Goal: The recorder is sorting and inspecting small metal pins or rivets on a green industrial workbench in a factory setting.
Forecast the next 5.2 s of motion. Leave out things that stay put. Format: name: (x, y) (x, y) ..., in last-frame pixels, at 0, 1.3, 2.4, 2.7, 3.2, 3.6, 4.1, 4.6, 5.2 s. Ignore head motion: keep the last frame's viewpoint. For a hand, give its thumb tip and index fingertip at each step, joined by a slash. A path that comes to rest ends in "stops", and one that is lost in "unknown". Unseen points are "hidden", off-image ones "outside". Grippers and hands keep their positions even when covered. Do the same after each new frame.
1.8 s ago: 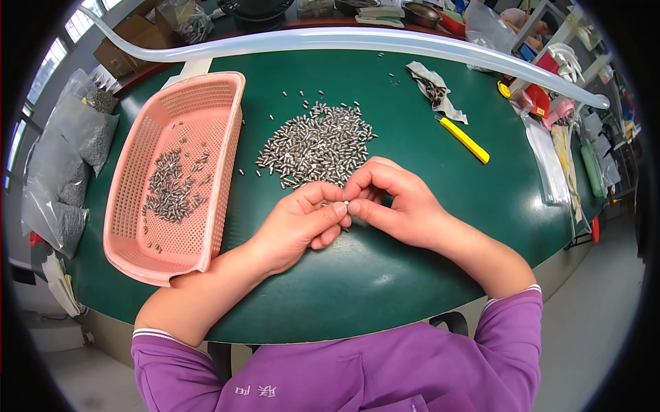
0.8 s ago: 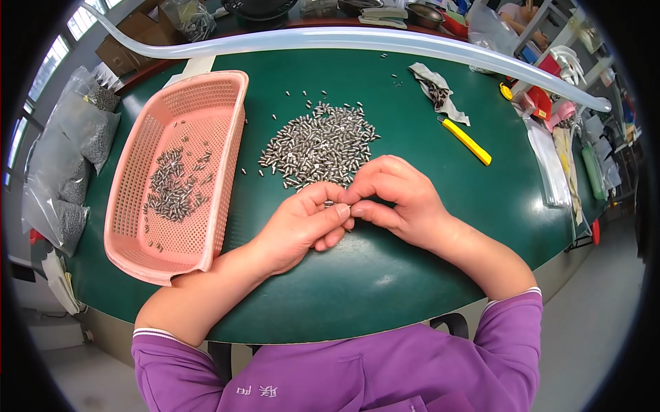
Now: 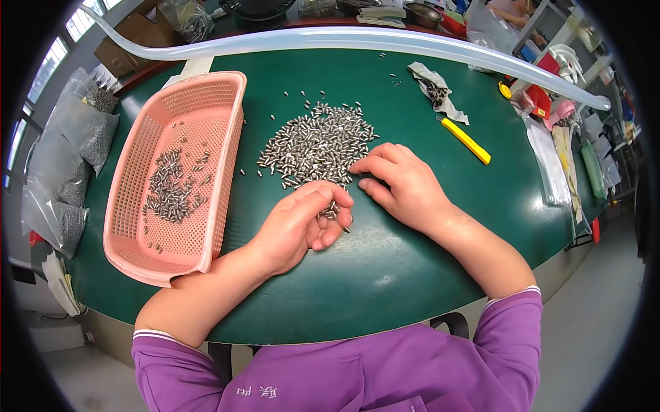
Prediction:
left hand: (327, 188)/(346, 201) (331, 192)/(351, 201) (337, 196)/(351, 202) (333, 195)/(348, 197) (347, 211)/(349, 198) (341, 203)/(350, 201) (334, 194)/(350, 198) (343, 205)/(349, 203) (325, 186)/(347, 200)
right hand: (369, 183)/(361, 169) (367, 188)/(368, 180) (364, 195)/(362, 185) (373, 192)/(372, 184) (357, 202)/(351, 197) (361, 200)/(357, 190) (363, 191)/(365, 183) (359, 201)/(354, 190) (362, 197)/(359, 188)

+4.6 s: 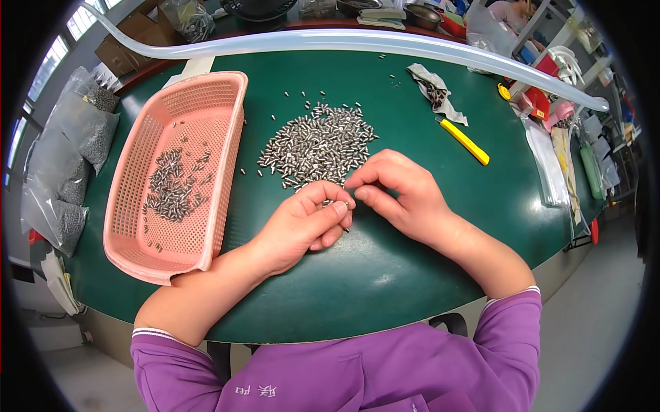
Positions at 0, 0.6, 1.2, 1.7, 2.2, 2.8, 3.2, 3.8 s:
handful of small metal pins: (327, 205) (327, 214) (325, 205) (325, 220) (325, 203) (326, 217) (325, 214) (324, 205)
left hand: (344, 204)/(350, 202) (326, 186)/(347, 200) (345, 207)/(348, 200) (335, 196)/(352, 200) (341, 205)/(348, 198) (334, 194)/(348, 200) (325, 186)/(344, 197) (343, 201)/(349, 200)
right hand: (359, 200)/(355, 189) (362, 197)/(359, 188) (356, 203)/(351, 195) (364, 194)/(359, 183) (363, 186)/(360, 182) (365, 186)/(354, 172) (364, 198)/(359, 189) (361, 194)/(352, 188)

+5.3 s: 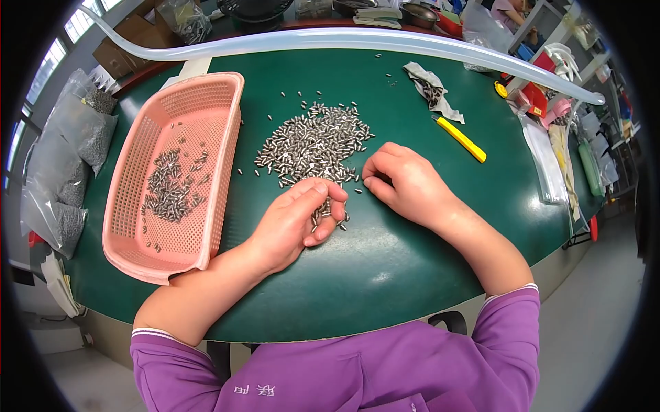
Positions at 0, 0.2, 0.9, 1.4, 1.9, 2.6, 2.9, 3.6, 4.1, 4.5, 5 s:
handful of small metal pins: (321, 212) (321, 213) (321, 217) (321, 219) (319, 227) (321, 220) (321, 207) (323, 215) (322, 205) (322, 217) (320, 202)
small metal pin: hidden hidden hidden hidden hidden hidden hidden (359, 179) (346, 204) (335, 195) hidden
right hand: (374, 180)/(374, 173) (393, 144)/(393, 135) (372, 173)/(368, 164) (365, 185)/(367, 176) (364, 185)/(362, 174) (362, 189)/(363, 180) (353, 207)/(353, 198) (369, 183)/(367, 174) (350, 203)/(347, 196) (359, 192)/(352, 179) (353, 193)/(349, 188)

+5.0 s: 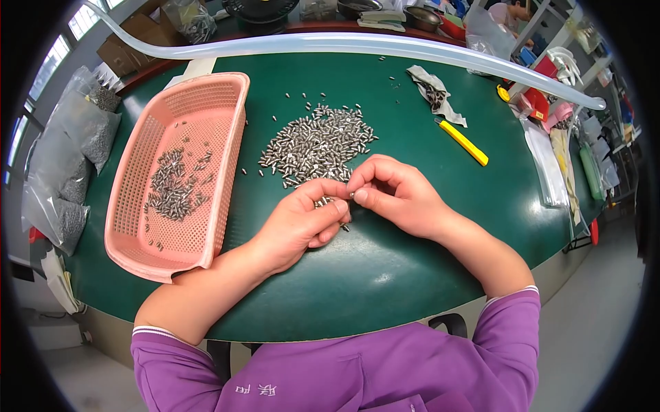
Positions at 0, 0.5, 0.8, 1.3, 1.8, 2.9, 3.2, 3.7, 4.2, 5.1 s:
handful of small metal pins: (323, 203) (324, 220) (322, 211) (323, 205) (325, 217) (323, 204) (323, 220) (324, 217) (324, 205) (324, 222)
left hand: (341, 200)/(347, 197) (333, 192)/(344, 200) (321, 183)/(339, 196) (342, 197)/(346, 200) (332, 191)/(347, 202) (343, 202)/(349, 203) (333, 190)/(345, 201) (330, 188)/(345, 199) (344, 202)/(349, 203) (332, 192)/(343, 198)
right hand: (356, 194)/(352, 190) (361, 185)/(355, 175) (358, 202)/(354, 192) (356, 201)/(358, 194) (363, 186)/(356, 177) (357, 205)/(357, 196) (359, 200)/(355, 191) (361, 203)/(357, 193) (355, 206)/(358, 197) (359, 199)/(361, 192)

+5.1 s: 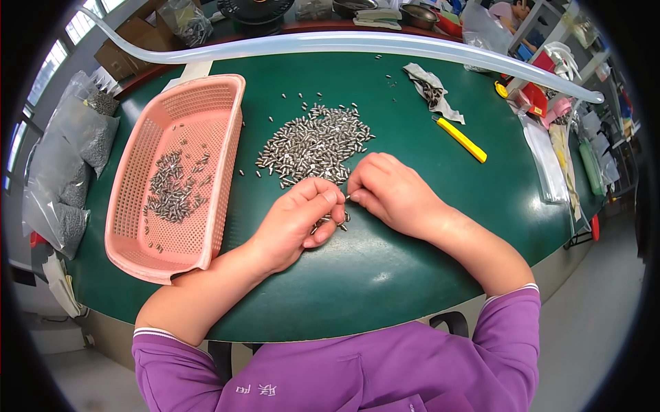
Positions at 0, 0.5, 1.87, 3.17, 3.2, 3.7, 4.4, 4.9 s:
handful of small metal pins: (322, 221) (318, 227) (319, 228) (318, 230) (321, 205) (322, 216) (321, 206) (323, 223)
left hand: (329, 191)/(340, 198) (335, 197)/(343, 200) (337, 197)/(343, 201) (339, 200)/(343, 201) (339, 201)/(344, 202) (327, 191)/(343, 200) (343, 205)/(345, 203) (334, 197)/(349, 203)

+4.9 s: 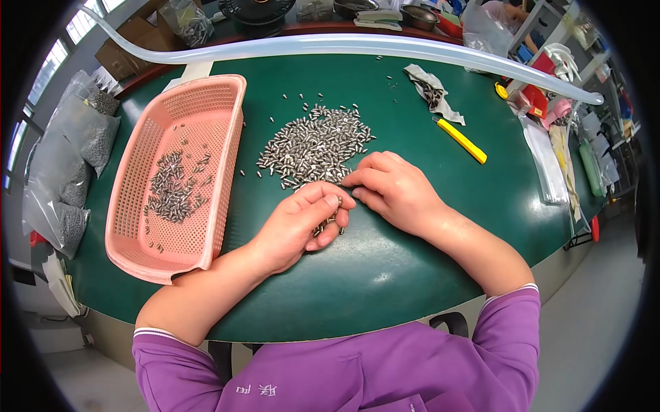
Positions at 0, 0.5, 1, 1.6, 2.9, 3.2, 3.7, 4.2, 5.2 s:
handful of small metal pins: (324, 224) (320, 204) (319, 227) (319, 213) (320, 213) (320, 219) (322, 204) (322, 222) (324, 204)
small metal pin: hidden hidden hidden hidden hidden hidden (351, 195) (337, 197) hidden
left hand: (335, 198)/(349, 203) (340, 203)/(344, 198) (335, 198)/(347, 200) (323, 186)/(338, 194) (323, 185)/(339, 196) (329, 188)/(338, 195) (341, 202)/(343, 199) (334, 196)/(345, 200) (340, 200)/(346, 203)
right hand: (362, 194)/(354, 183) (356, 196)/(353, 191) (367, 178)/(355, 166) (364, 191)/(361, 185) (360, 195)/(357, 189) (366, 195)/(363, 187) (360, 196)/(360, 189) (363, 190)/(351, 178) (353, 206)/(353, 196)

